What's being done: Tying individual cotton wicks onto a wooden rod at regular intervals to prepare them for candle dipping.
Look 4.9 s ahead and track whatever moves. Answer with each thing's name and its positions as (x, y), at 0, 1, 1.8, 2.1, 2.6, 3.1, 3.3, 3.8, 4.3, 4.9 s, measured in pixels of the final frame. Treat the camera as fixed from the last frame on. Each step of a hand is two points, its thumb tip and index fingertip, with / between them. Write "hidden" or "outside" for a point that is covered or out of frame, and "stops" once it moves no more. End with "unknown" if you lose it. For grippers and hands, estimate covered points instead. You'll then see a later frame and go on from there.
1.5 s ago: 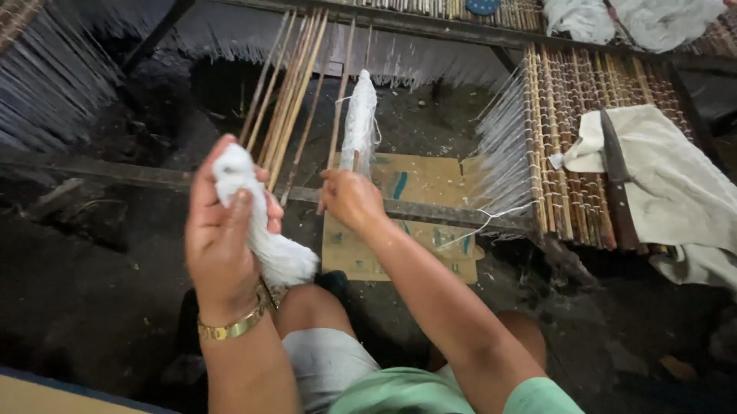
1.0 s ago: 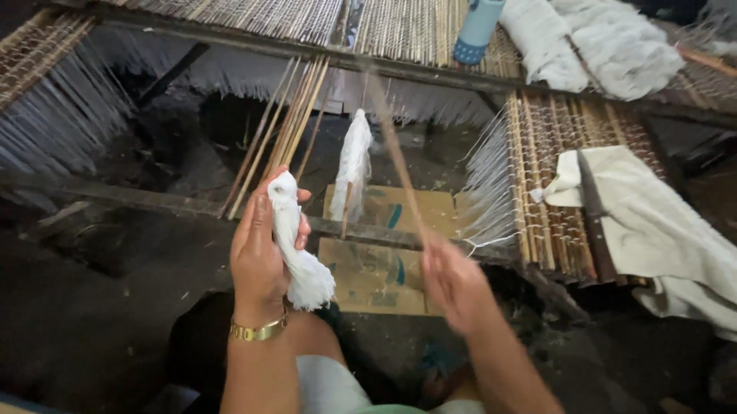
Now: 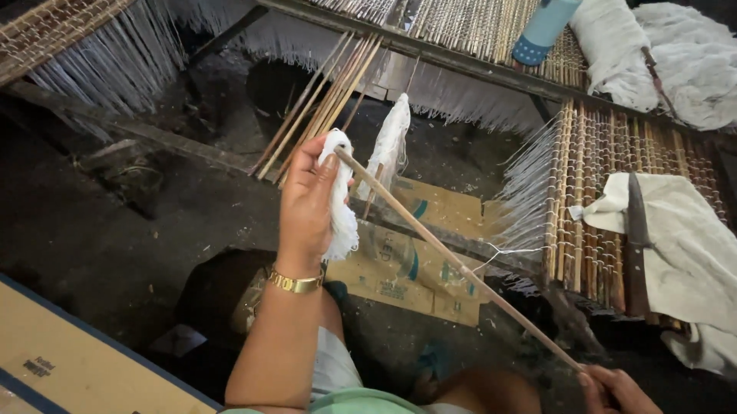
long wooden rod: (453, 260) (460, 288) (373, 248) (385, 272) (398, 238) (513, 305) (450, 265) (440, 248) (445, 272) (549, 360)
bundle of white cotton wicks: (340, 198) (354, 211) (358, 267) (373, 276) (390, 258) (488, 319) (425, 298) (421, 283) (428, 274) (469, 332)
left hand: (333, 158)/(332, 141) (346, 173)/(348, 170) (373, 240)/(382, 233) (380, 249)/(389, 243) (395, 222)/(400, 213) (418, 243)/(430, 246) (355, 202)/(361, 196) (415, 250)/(413, 243) (397, 211)/(419, 211) (454, 281)/(480, 293)
right hand: (583, 378)/(579, 364) (591, 390)/(583, 397) (468, 271)/(470, 269) (493, 230)/(496, 246) (469, 312)/(468, 309) (489, 305)/(489, 284) (531, 322)/(531, 301) (524, 312)/(517, 303) (516, 330)/(506, 324) (483, 326)/(496, 321)

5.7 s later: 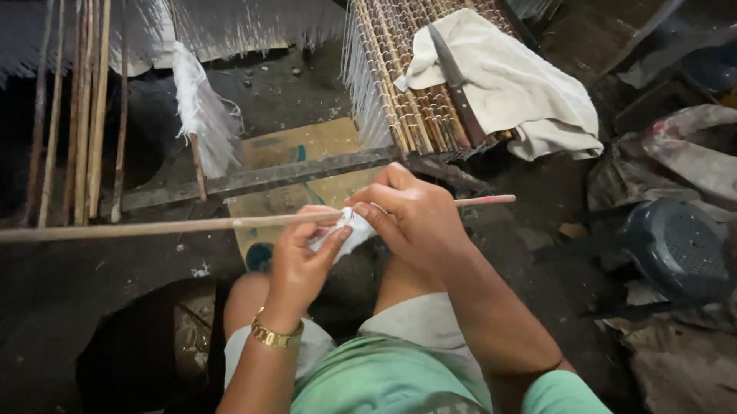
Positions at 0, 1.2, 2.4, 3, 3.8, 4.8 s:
long wooden rod: (259, 222) (246, 175) (225, 148) (185, 156) (237, 166) (264, 141)
bundle of white cotton wicks: (351, 230) (322, 188) (331, 184) (318, 184) (347, 204) (345, 174)
left hand: (356, 227)/(346, 220) (330, 191)/(327, 189) (319, 176)/(321, 182) (299, 180)/(308, 184) (317, 189)/(320, 194) (218, 147)/(239, 150)
right hand: (355, 207)/(350, 204) (329, 156)/(323, 169) (332, 158)/(335, 155) (315, 165)/(325, 160) (342, 181)/(360, 180) (350, 144)/(355, 137)

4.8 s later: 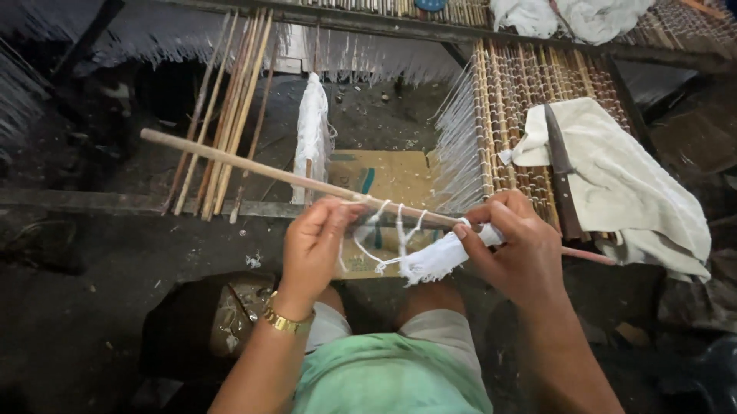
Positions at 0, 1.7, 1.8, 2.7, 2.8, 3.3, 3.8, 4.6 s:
long wooden rod: (386, 206) (448, 143) (446, 147) (424, 187) (421, 184) (408, 208) (331, 209) (316, 181)
bundle of white cotton wicks: (447, 253) (528, 233) (525, 236) (491, 260) (488, 254) (430, 251) (413, 272) (422, 261)
left hand: (349, 205)/(363, 210) (278, 213)/(301, 234) (281, 231)/(300, 244) (297, 197)/(303, 156) (297, 196)/(304, 156) (320, 207)/(343, 224) (365, 216)/(378, 217) (346, 203)/(337, 163)
right hand: (460, 227)/(467, 223) (552, 193)/(574, 188) unknown

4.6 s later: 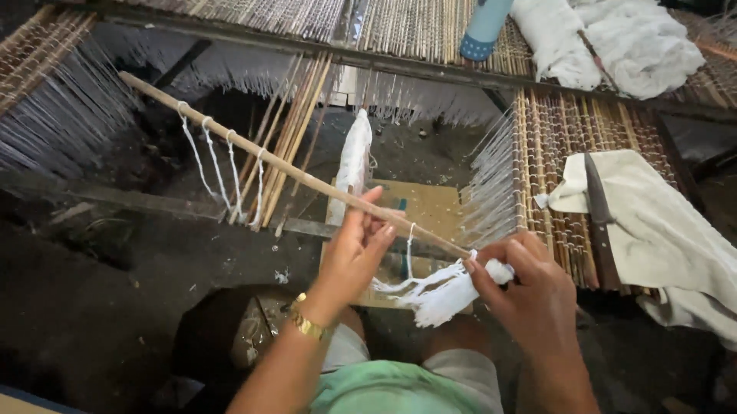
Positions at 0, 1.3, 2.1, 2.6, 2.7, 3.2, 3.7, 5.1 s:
long wooden rod: (363, 206) (314, 200) (326, 192) (329, 206) (330, 214) (358, 209) (331, 211) (415, 164)
bundle of white cotton wicks: (455, 291) (447, 278) (454, 275) (449, 278) (450, 275) (469, 279) (461, 283) (531, 264)
left hand: (388, 228)/(383, 192) (441, 269)/(444, 261) (442, 269)/(435, 269) (418, 261)/(419, 240) (429, 264)/(427, 264) (372, 231)/(379, 228) (383, 237)/(387, 241) (342, 212)/(344, 190)
right hand: (471, 261)/(483, 267) (462, 246)/(466, 254) (452, 256)/(470, 252) (447, 255)/(467, 251) (451, 254)/(466, 245) (482, 257)/(481, 239) (480, 261)/(485, 250) (569, 225)/(578, 210)

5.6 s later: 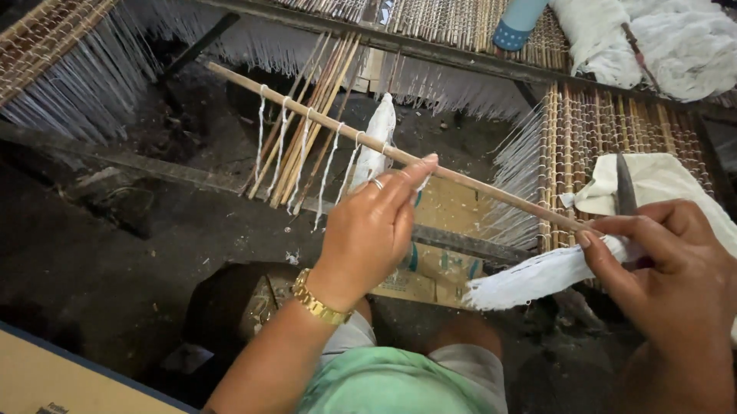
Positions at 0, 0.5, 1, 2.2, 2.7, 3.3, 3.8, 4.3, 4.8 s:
long wooden rod: (432, 168) (430, 169) (425, 173) (335, 185) (326, 180) (333, 168) (343, 162) (346, 163) (340, 167)
bundle of white cotton wicks: (541, 274) (541, 277) (537, 279) (462, 275) (465, 287) (476, 275) (485, 272) (480, 268) (497, 274)
left hand: (402, 198)/(427, 155) (342, 161)/(341, 118) (392, 191)/(405, 158) (427, 222)/(446, 222) (465, 252)/(471, 254) (471, 253)/(476, 251) (473, 254)/(465, 256) (470, 242)/(473, 244) (418, 217)/(426, 216)
right hand: (586, 235)/(600, 221) (588, 237)/(599, 227) (579, 242)/(593, 232) (513, 252)/(501, 238) (499, 248)/(501, 249) (505, 249)/(497, 243) (511, 241)/(501, 233) (518, 244)/(508, 234) (515, 248)/(517, 239)

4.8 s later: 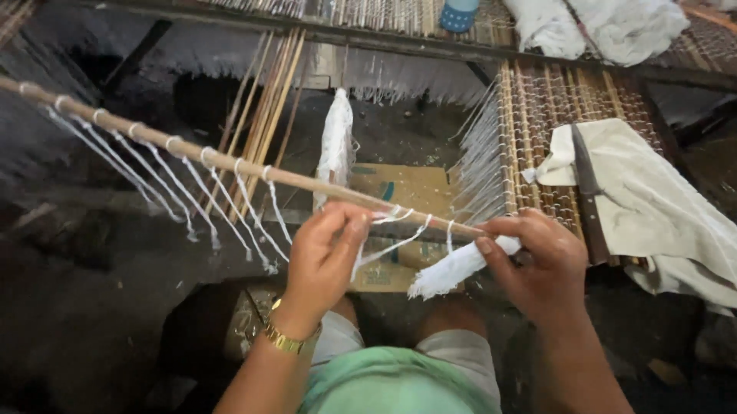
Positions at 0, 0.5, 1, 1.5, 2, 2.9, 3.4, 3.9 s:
long wooden rod: (282, 176) (269, 160) (305, 159) (316, 126) (278, 157) (265, 180) (262, 165) (266, 173)
bundle of white cotton wicks: (461, 265) (445, 263) (456, 250) (487, 257) (462, 268) (432, 269) (444, 259) (428, 267)
left hand: (372, 219)/(381, 216) (358, 205)/(366, 239) (312, 195)/(328, 185) (324, 248)/(335, 243) (435, 254)/(438, 242) (399, 235)/(413, 239) (435, 253)/(440, 247) (412, 234)/(424, 226)
right hand: (474, 235)/(476, 226) (460, 233)/(465, 228) (488, 220)/(498, 219) (528, 201)/(539, 203) (508, 222)/(479, 214) (445, 238)/(460, 234) (442, 234)/(455, 229) (459, 238)/(441, 228)

